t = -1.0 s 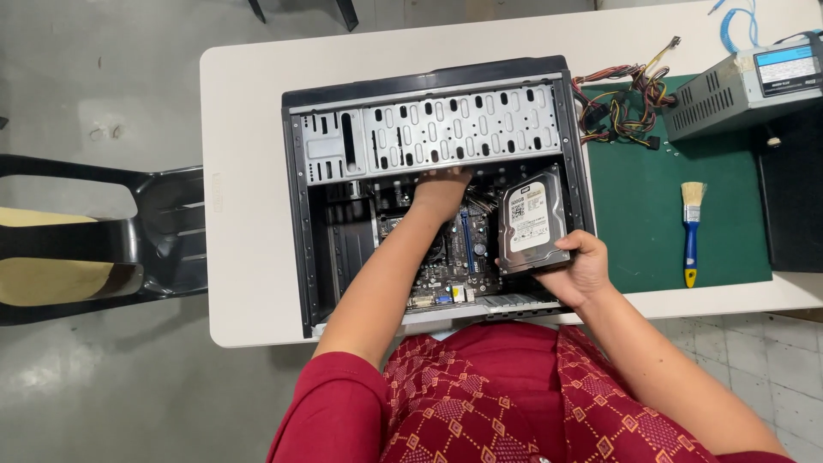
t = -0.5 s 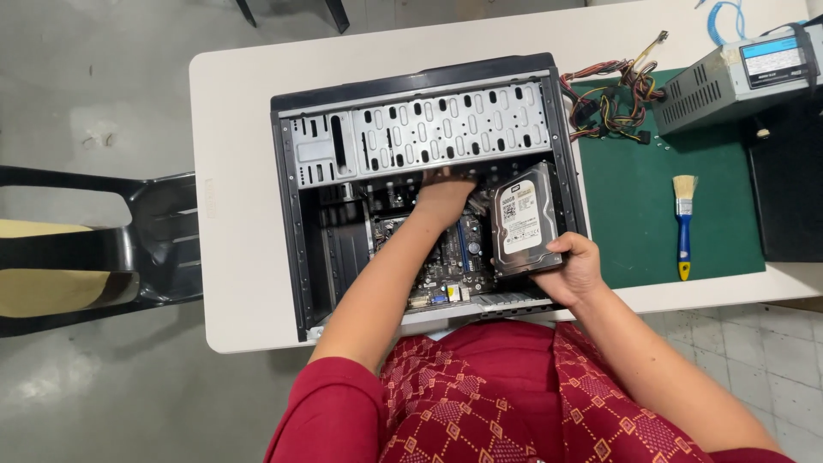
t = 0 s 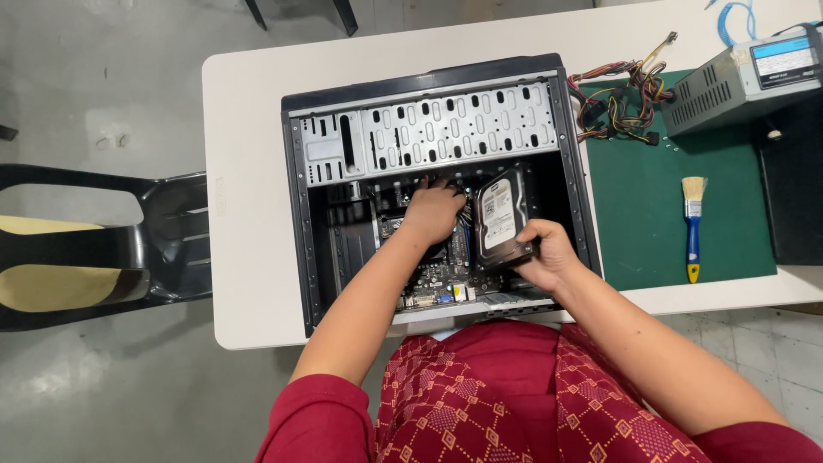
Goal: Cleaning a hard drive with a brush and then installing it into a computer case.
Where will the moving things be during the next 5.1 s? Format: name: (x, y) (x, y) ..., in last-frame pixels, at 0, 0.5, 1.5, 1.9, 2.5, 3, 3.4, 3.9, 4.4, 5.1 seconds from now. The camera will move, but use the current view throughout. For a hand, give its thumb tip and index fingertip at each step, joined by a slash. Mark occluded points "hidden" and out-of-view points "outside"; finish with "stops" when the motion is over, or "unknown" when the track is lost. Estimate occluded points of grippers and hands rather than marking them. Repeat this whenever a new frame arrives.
hard drive with white label: (503, 217) (488, 193) (482, 192) (482, 193) (483, 185) (474, 181) (469, 176) stops
bundle of thin internal case wires: (482, 221) (480, 238) (476, 239) (475, 242) (483, 248) (479, 240) (479, 240) (483, 230) stops
left hand: (452, 213)/(462, 203) (448, 215)/(462, 202) (454, 219)/(463, 199) (451, 219)/(458, 198) (465, 225)/(458, 188) (467, 206)/(461, 182) (468, 193)/(461, 185) (489, 183)/(467, 190) (484, 175)/(462, 167) (486, 180)/(464, 176)
right hand: (516, 240)/(501, 208) (483, 220)/(486, 185) (479, 228)/(483, 177) (473, 224)/(484, 175) (473, 213)/(481, 174) (470, 173)/(481, 153) (480, 221)/(481, 184) (485, 267)/(480, 245) (488, 270)/(481, 253) (489, 271)/(484, 256)

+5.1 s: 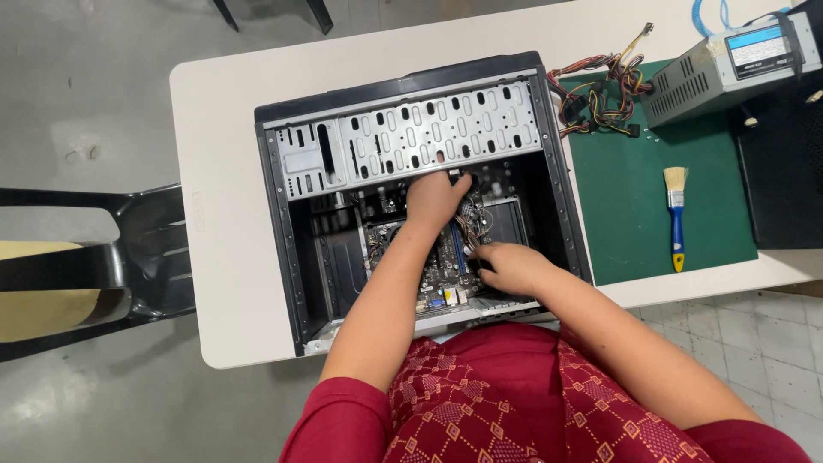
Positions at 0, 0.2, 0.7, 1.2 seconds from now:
left hand: (471, 181)/(448, 178) (473, 182)/(450, 177) (463, 194)/(438, 186) (445, 214)/(433, 210)
right hand: (479, 272)/(473, 256) (480, 269)/(474, 255) (491, 262)/(475, 245) (671, 232)/(649, 225)

